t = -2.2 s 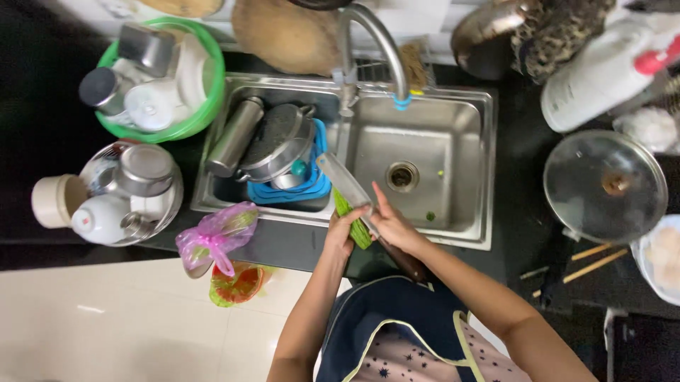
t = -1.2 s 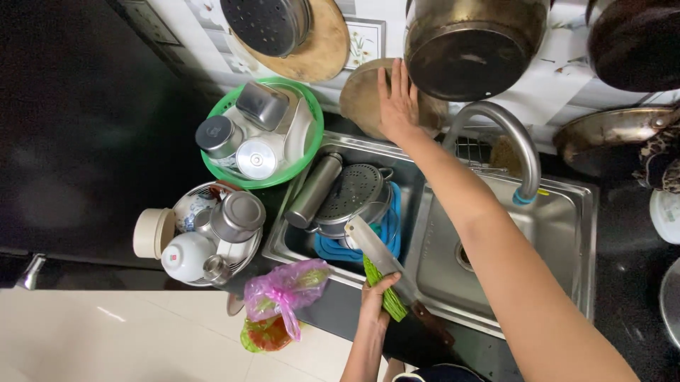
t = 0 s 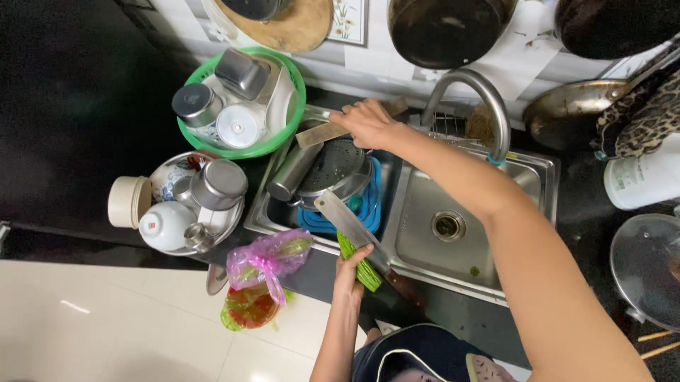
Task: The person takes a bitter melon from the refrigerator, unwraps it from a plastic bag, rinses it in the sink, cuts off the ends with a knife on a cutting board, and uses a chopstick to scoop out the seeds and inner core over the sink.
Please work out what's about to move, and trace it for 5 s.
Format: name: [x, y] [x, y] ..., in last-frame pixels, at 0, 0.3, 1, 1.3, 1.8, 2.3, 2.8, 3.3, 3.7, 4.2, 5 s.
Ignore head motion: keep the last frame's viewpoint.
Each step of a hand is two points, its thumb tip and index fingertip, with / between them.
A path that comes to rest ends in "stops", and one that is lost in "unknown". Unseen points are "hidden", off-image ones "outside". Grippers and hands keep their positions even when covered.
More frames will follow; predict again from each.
round wooden cutting board: [348, 124] [338, 151] [419, 251] [405, 269] [396, 274] [388, 275] [400, 281] stops
wooden-handled kitchen knife: [359, 238] [354, 239] [350, 253] [363, 254] [377, 253] [397, 253] [404, 260] [427, 282] [418, 302] [409, 297] [405, 300]
green bitter melon: [358, 261] [356, 267] [349, 282] [361, 282] [374, 280] [392, 277] [398, 281] [399, 265] [400, 277] [399, 278] [350, 286]
left hand: [369, 248]/[363, 238] [368, 254]/[361, 243] [363, 271]/[355, 257] [376, 272]/[369, 258] [391, 271]/[382, 257] [409, 270]/[402, 258] [416, 276]/[406, 265] [395, 287]/[386, 261] [396, 297]/[387, 271] [394, 298]/[387, 275] [360, 282]/[354, 270]
right hand: [359, 133]/[336, 120] [363, 161]/[345, 134] [450, 246]/[451, 226] [439, 264]/[436, 245] [428, 266]/[428, 257] [424, 270]/[427, 262] [427, 326]/[439, 279] [461, 323]/[457, 317] [447, 343]/[445, 328] [435, 345]/[433, 324] [426, 332]/[430, 321]

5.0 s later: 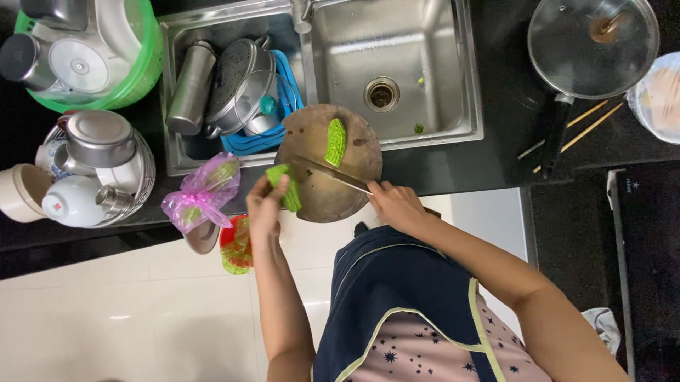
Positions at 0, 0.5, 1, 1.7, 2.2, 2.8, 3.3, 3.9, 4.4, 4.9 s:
wooden-handled kitchen knife: [345, 179] [341, 184] [320, 189] stops
green bitter melon: [284, 187] [317, 172] [342, 175] [433, 136] [463, 112] [426, 76] [409, 81] [401, 81] [406, 85] [398, 90]
wooden chopstick: hidden hidden hidden hidden hidden outside [506, 132] [560, 132] [510, 128] [476, 136]
left hand: [290, 179]/[285, 171] [294, 164]/[316, 157] [324, 164]/[345, 162] [425, 124]/[431, 126] [455, 100]/[460, 101] [410, 70]/[432, 73] [392, 73]/[410, 72] [389, 61]/[393, 66] [397, 64]/[398, 71] [398, 71]/[387, 72]
right hand: [371, 199]/[373, 188] [355, 196]/[347, 174] [353, 189]/[353, 181] outside outside outside [504, 128]/[499, 98] [525, 107]/[505, 98] [485, 112]/[480, 105] [451, 122]/[448, 119]

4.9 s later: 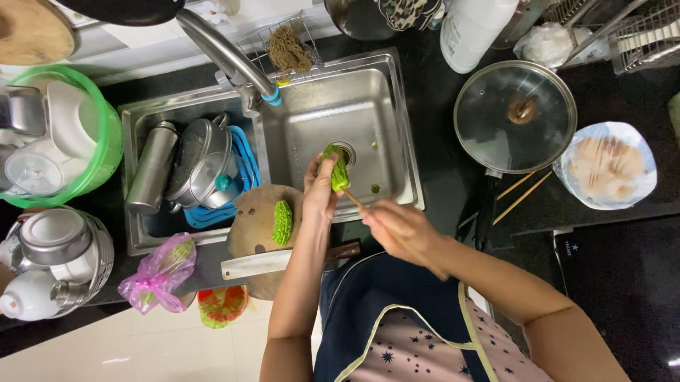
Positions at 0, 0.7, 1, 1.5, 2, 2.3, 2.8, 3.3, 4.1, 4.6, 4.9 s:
green bitter melon: [337, 170] [335, 173] [340, 175] [345, 160] [324, 160] [334, 165] [336, 168] [335, 160] [334, 154] [319, 159] [335, 152]
wooden chopstick: [393, 231] [379, 218] [384, 239] [387, 226] [383, 209] [406, 207] [405, 208] [413, 194] [409, 199] [406, 203] [405, 211]
left hand: [334, 156]/[328, 152] [322, 158]/[327, 162] [333, 159]/[340, 165] [334, 151]/[333, 150] [322, 146]/[312, 146] [324, 145]/[323, 151] [329, 151]/[326, 157] [331, 147]/[319, 151] [311, 144]/[335, 140] [313, 143]/[321, 148] [327, 137]/[332, 140]
right hand: [370, 218]/[367, 215] [368, 212]/[361, 208] [364, 225]/[360, 217] [370, 215]/[360, 198] [375, 210]/[366, 196] [383, 205]/[374, 182] [392, 215]/[372, 182] [391, 199]/[373, 171] [383, 201]/[367, 176] [392, 215]/[370, 179] [389, 221]/[368, 192]

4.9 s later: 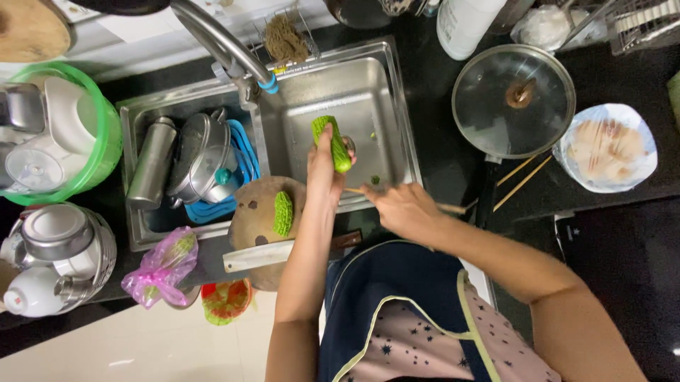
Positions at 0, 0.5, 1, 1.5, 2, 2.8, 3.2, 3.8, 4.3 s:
green bitter melon: [333, 144] [324, 147] [350, 149] [336, 144] [346, 151] [334, 168] [326, 165] [318, 165] [313, 162]
wooden chopstick: [404, 201] [410, 200] [402, 228] [414, 203] [386, 195] [429, 193] [418, 202] [410, 200] [384, 205]
left hand: [324, 129]/[330, 132] [319, 130]/[327, 137] [349, 124]/[354, 129] [328, 126]/[337, 134] [337, 136]/[343, 137] [327, 153]/[330, 147] [323, 147]/[324, 146] [311, 145]/[318, 149] [310, 143]/[316, 149]
right hand: [388, 211]/[366, 182] [395, 210]/[375, 174] [384, 223]/[363, 195] [403, 212]/[385, 175] [370, 192]/[363, 176] [404, 189]/[389, 168] [397, 204]/[374, 176] [391, 208]/[367, 178] [374, 205]/[356, 186]

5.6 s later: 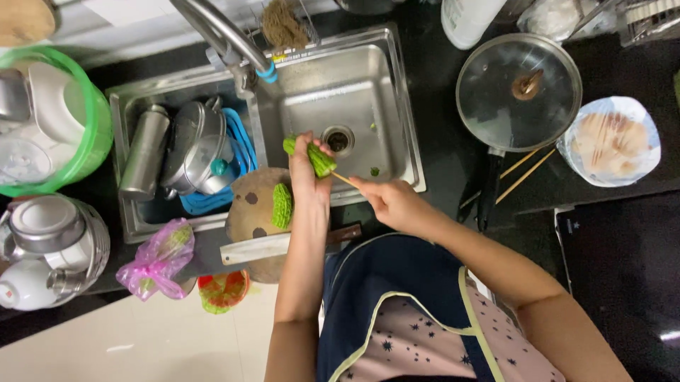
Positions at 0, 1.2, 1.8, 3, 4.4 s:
green bitter melon: [311, 157] [321, 154] [316, 144] [316, 152] [340, 149]
wooden chopstick: [382, 198] [387, 194] [381, 206] [378, 211] [380, 184]
left hand: [311, 137]/[309, 138] [309, 131]/[316, 131] [291, 122]/[307, 112] [285, 122]/[302, 128] [309, 120]/[329, 130]
right hand: [370, 199]/[351, 178] [378, 195]/[355, 169] [359, 188]/[341, 179] [353, 188]/[336, 191] [371, 183]/[364, 181]

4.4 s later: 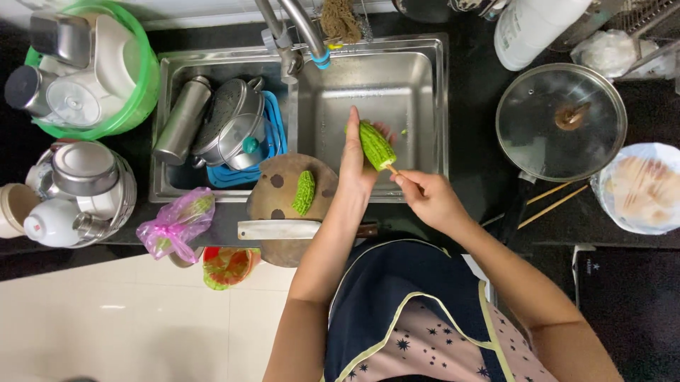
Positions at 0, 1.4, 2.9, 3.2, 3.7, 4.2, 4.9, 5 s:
green bitter melon: [375, 145] [369, 163] [341, 152] [325, 148] [337, 152] [355, 158] [374, 163] [372, 164]
wooden chopstick: [409, 186] [436, 193] [416, 196] [431, 188] [427, 198] [399, 188] hidden hidden
left hand: [351, 111]/[368, 125] [351, 125]/[361, 140] [318, 128]/[334, 136] [321, 126]/[330, 128] [327, 130]/[338, 131] [331, 132]/[337, 129] [348, 138]/[354, 137] [347, 139]/[353, 138]
right hand: [400, 183]/[393, 180] [414, 191]/[406, 166] [398, 191]/[398, 183] [419, 188]/[416, 175] [416, 203]/[401, 174] [397, 197]/[379, 171] [396, 180]/[399, 179] [398, 184]/[397, 179]

